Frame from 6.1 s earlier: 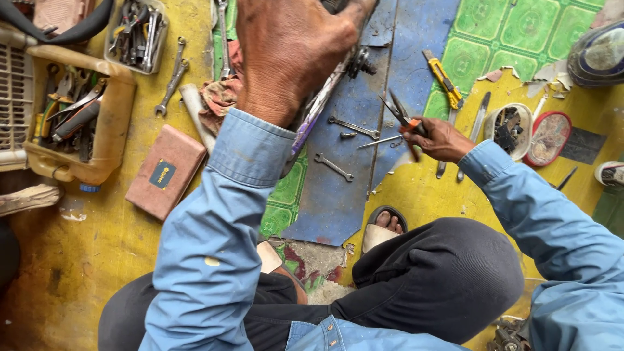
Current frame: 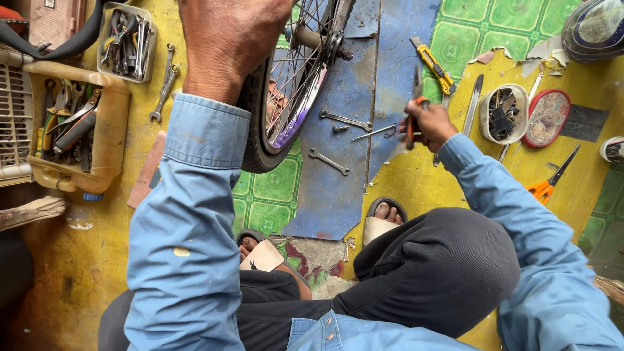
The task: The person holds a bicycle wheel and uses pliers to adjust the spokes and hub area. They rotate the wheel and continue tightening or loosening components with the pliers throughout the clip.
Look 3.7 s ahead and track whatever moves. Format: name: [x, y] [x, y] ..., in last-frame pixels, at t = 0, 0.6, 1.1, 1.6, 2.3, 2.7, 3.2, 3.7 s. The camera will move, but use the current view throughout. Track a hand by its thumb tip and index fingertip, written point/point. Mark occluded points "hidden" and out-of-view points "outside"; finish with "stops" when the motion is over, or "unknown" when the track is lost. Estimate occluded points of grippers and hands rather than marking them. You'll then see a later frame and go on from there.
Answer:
bicycle wheel with purple rim and black tire: hidden hidden [364, 48] [354, 56] [351, 59] [350, 52] [348, 44] [319, 56]
orange-handled needle-nose pliers: [416, 105] [370, 113] [410, 106] [424, 89] [421, 84] [419, 82] [432, 63] [400, 55]
right hand: [406, 99]/[401, 109] [367, 124]/[369, 132] [396, 111]/[419, 130] [419, 101]/[440, 112] [424, 87]/[427, 85] [421, 97]/[441, 99] [431, 75]/[435, 82] [414, 68]/[416, 37]

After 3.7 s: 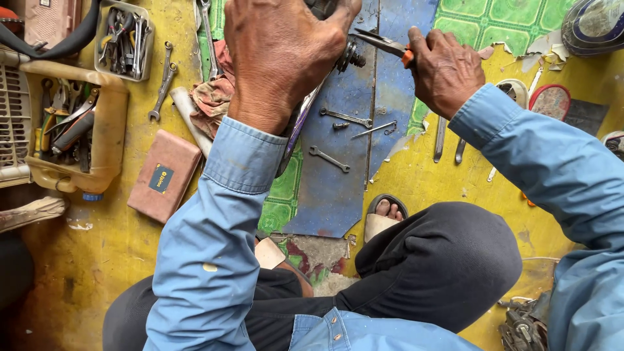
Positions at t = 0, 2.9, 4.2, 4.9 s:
bicycle wheel with purple rim and black tire: [320, 54] hidden [300, 57] [322, 50]
orange-handled needle-nose pliers: [400, 52] [356, 119] [395, 89] [379, 107]
right hand: [413, 64]/[416, 33] [354, 129]/[364, 126] [394, 103]/[390, 99] [377, 117]/[376, 126]

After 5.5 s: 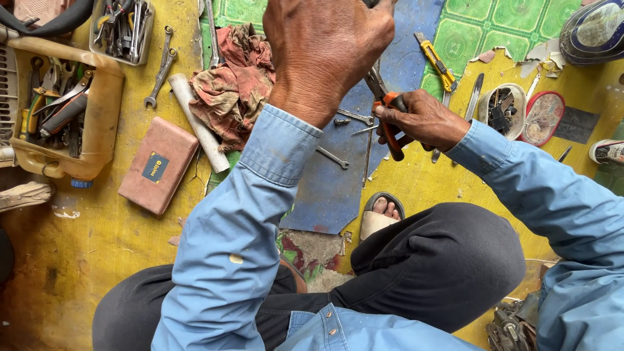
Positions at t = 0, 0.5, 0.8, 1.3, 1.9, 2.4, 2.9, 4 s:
bicycle wheel with purple rim and black tire: [343, 44] [339, 41] [337, 42] [336, 43] [358, 39] [370, 37] [368, 37] [339, 28]
orange-handled needle-nose pliers: [386, 105] [386, 101] [385, 98] [389, 98] [408, 105] [416, 106] [418, 101] [405, 91]
left hand: outside/[354, 13] outside/[348, 13] outside/[345, 10] outside/[346, 14] outside [415, 13]/outside [413, 14]/outside [384, 3]/outside
right hand: [378, 110]/[379, 120] [380, 106]/[381, 118] [377, 103]/[379, 114] [383, 104]/[382, 115] [393, 101]/[396, 118] [398, 102]/[410, 122] [396, 99]/[418, 124] [400, 103]/[402, 111]

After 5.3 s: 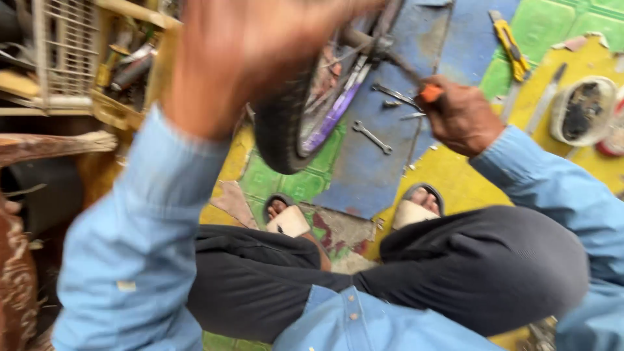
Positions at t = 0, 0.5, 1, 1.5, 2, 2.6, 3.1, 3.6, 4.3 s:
bicycle wheel with purple rim and black tire: [327, 59] [326, 36] [365, 26] [379, 22] [398, 33] [410, 54] [411, 57] [398, 60] [403, 62]
orange-handled needle-nose pliers: [425, 88] [456, 43] [449, 61] [397, 100] [505, 78] [449, 94] [456, 91] [480, 91] [444, 93]
left hand: [336, 35]/[301, 34] [296, 0]/[259, 5] outside [399, 22]/outside [369, 85]/[352, 31] [370, 133]/[360, 83] [370, 137]/[358, 91] [359, 132]/[342, 78] [349, 145]/[336, 98]
right hand: [428, 101]/[426, 87] [439, 54]/[441, 66] [435, 71]/[438, 84] [394, 103]/[395, 103] [497, 88]/[491, 80] [455, 100]/[455, 86] [455, 91]/[463, 96] [474, 96]/[480, 86] [438, 101]/[449, 100]

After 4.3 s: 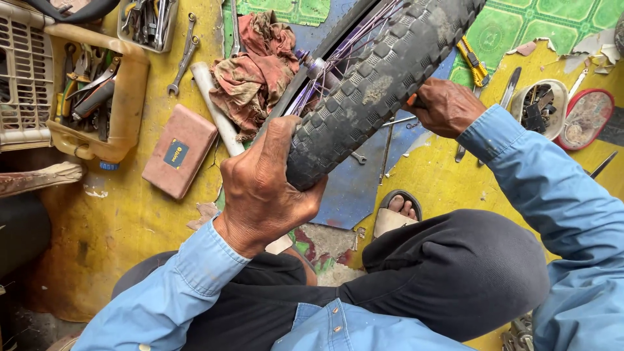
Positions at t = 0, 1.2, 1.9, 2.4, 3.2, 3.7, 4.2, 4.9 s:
bicycle wheel with purple rim and black tire: [363, 83] [320, 67] [330, 43] [336, 29] [320, 34] [320, 37] [318, 40] [323, 40]
orange-handled needle-nose pliers: [412, 99] [403, 92] [389, 52] [422, 47] [419, 111] [409, 75] [392, 80] [426, 71]
left hand: [319, 165]/[300, 122] [300, 118]/[276, 79] unknown
right hand: [407, 108]/[418, 106] [397, 100]/[400, 93] [383, 66]/[388, 63] [413, 53]/[418, 43] [420, 108]/[418, 105] [403, 87]/[405, 65] [384, 86]/[391, 79] [420, 84]/[421, 82]

